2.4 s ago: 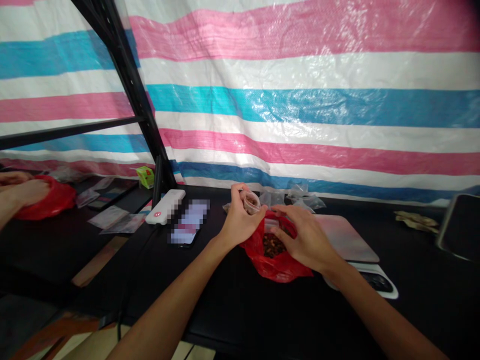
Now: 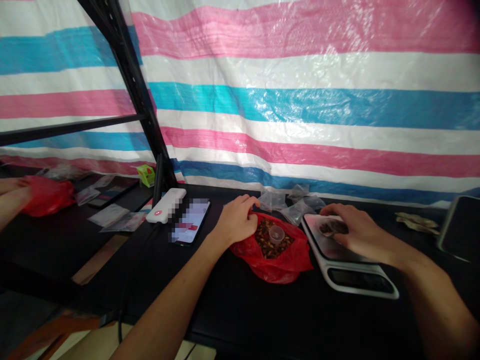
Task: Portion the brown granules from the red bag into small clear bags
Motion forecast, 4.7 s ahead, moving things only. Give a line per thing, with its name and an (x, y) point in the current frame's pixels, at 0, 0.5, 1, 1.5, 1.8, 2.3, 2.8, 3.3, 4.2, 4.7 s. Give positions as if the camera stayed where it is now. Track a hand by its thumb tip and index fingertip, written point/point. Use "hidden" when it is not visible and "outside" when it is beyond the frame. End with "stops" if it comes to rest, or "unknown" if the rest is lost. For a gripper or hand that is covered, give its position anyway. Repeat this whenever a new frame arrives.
small clear zip bag of granules: (331, 227) (335, 228) (336, 229) (306, 222) (294, 228) (288, 229) (294, 225) (311, 216) (324, 223) (325, 223)
left hand: (249, 215)/(259, 209) (246, 207)/(255, 208) stops
right hand: (338, 232)/(322, 216) (346, 236)/(326, 218) (344, 236)/(325, 220) (306, 228)/(289, 213) (291, 232)/(278, 217) (287, 230)/(276, 208) (289, 228)/(277, 207) (311, 221)/(293, 203) (324, 214)/(311, 202) (322, 217)/(311, 197)

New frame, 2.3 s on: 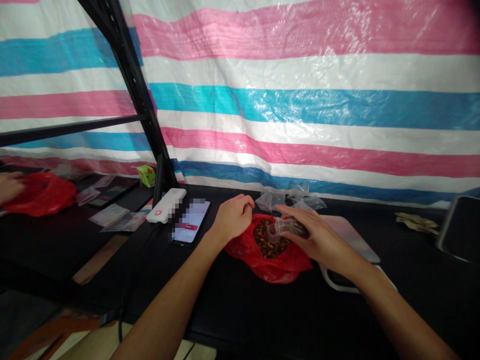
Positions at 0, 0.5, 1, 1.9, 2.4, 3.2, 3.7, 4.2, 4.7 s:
small clear zip bag of granules: (289, 228) (295, 224) (311, 216) (325, 222) (325, 222) (336, 229) (332, 224) (326, 205) (290, 223)
right hand: (287, 229)/(276, 207) (289, 228)/(278, 206) (311, 221)/(294, 202) (324, 214)/(311, 202) (322, 217)/(311, 196) (348, 210)/(334, 183) (326, 223)/(322, 192) (315, 211)/(317, 194) (286, 226)/(279, 203)

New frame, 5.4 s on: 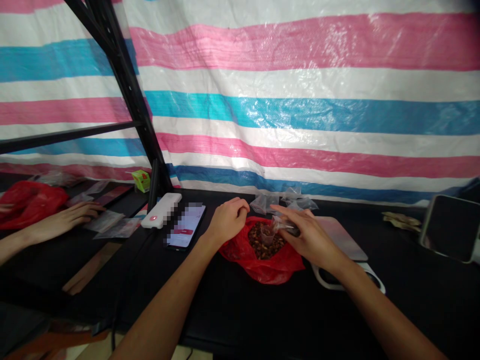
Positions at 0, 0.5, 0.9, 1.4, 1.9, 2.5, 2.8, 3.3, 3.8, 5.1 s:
small clear zip bag of granules: (285, 225) (311, 221) (324, 229) (324, 229) (324, 229) (322, 219) (293, 229) (294, 233) (321, 223) (324, 224)
right hand: (280, 228)/(270, 207) (311, 225)/(296, 216) (329, 219)/(311, 207) (325, 220)/(308, 207) (324, 215)/(306, 204) (314, 223)/(305, 212) (289, 234)/(277, 213) (287, 236)/(273, 213) (324, 224)/(310, 209) (329, 231)/(310, 205)

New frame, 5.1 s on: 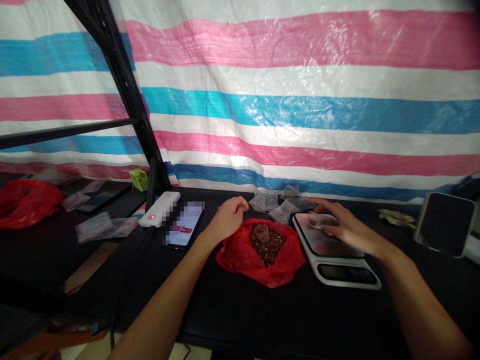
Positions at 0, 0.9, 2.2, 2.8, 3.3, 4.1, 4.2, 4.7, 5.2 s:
small clear zip bag of granules: (323, 221) (267, 219) hidden (263, 227) (299, 216) (323, 227) (323, 227) (324, 225) (309, 224)
small clear plastic scoop cup: (262, 234) hidden (271, 217) (266, 226) (262, 234) stops
left hand: (239, 208)/(249, 212) (281, 230)/(279, 211) unknown
right hand: (327, 228)/(308, 202) (275, 222)/(278, 199) (280, 225)/(268, 209) (262, 237)/(266, 203) (302, 226)/(289, 204) (327, 216)/(315, 201) (329, 220)/(314, 204) (329, 233)/(309, 206) (313, 231)/(296, 218)

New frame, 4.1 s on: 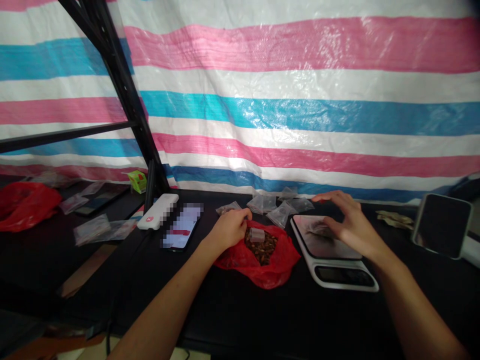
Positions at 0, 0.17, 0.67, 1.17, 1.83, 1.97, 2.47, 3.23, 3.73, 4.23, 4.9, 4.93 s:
small clear zip bag of granules: (320, 229) (320, 229) (321, 227) (306, 226) (313, 224) (319, 225) (320, 228) (318, 225) (312, 223) (305, 222) (313, 225) (313, 225)
left hand: (243, 222)/(251, 223) (240, 219)/(248, 222) (250, 225)/(255, 225) (249, 213)/(251, 216) (247, 213)/(250, 217) (247, 214)/(249, 218) (249, 218)/(250, 223) (247, 214)/(248, 219) stops
right hand: (324, 218)/(311, 203) (326, 222)/(312, 206) (326, 235)/(307, 208) (310, 233)/(293, 219) (313, 229)/(301, 220) (324, 229)/(312, 220) (326, 219)/(313, 210) (325, 234)/(305, 213) unknown

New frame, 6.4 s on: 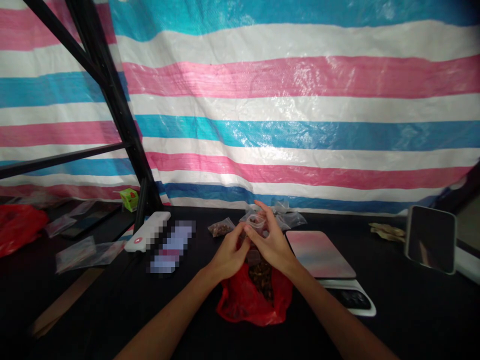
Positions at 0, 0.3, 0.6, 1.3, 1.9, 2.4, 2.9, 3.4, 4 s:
small clear zip bag of granules: (255, 223) (250, 227) (248, 229) (252, 230) (248, 231) (250, 232) stops
left hand: (252, 233)/(258, 228) (242, 231)/(253, 231) (250, 229)/(255, 229) (247, 227)/(251, 225) (242, 222)/(246, 232) (247, 225)/(251, 231) (247, 225)/(252, 232) (251, 229)/(257, 231) (250, 226)/(252, 231)
right hand: (247, 225)/(255, 202) (261, 221)/(264, 205) (260, 222)/(262, 208) (262, 223)/(263, 209) (260, 225)/(260, 210) (259, 225)/(260, 211) (257, 226)/(258, 212) (257, 226)/(257, 215) (257, 227)/(258, 216)

